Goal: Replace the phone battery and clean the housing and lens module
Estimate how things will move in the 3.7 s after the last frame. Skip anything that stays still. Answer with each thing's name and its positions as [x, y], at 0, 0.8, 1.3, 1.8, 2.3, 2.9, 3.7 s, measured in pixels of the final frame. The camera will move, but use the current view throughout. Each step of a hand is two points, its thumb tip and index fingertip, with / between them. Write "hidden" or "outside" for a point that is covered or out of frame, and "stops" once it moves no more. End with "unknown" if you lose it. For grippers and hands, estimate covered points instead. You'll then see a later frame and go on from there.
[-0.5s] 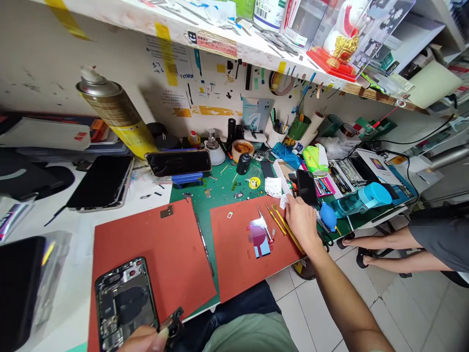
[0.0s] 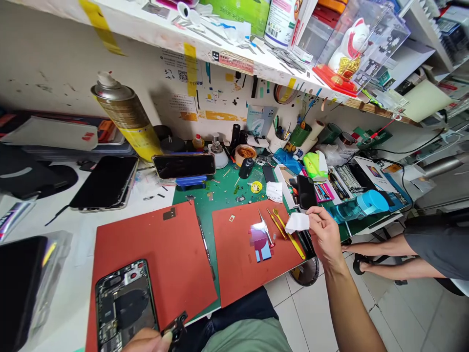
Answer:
white cleaning wipe: [297, 223] [203, 336] outside [167, 349] [168, 350] outside outside
right hand: [306, 215]/[305, 214] [220, 302]/[225, 300] [186, 322]/[195, 313] [193, 318]/[194, 312] [190, 318]/[195, 303] [197, 319]/[205, 305] [184, 323]/[190, 309]

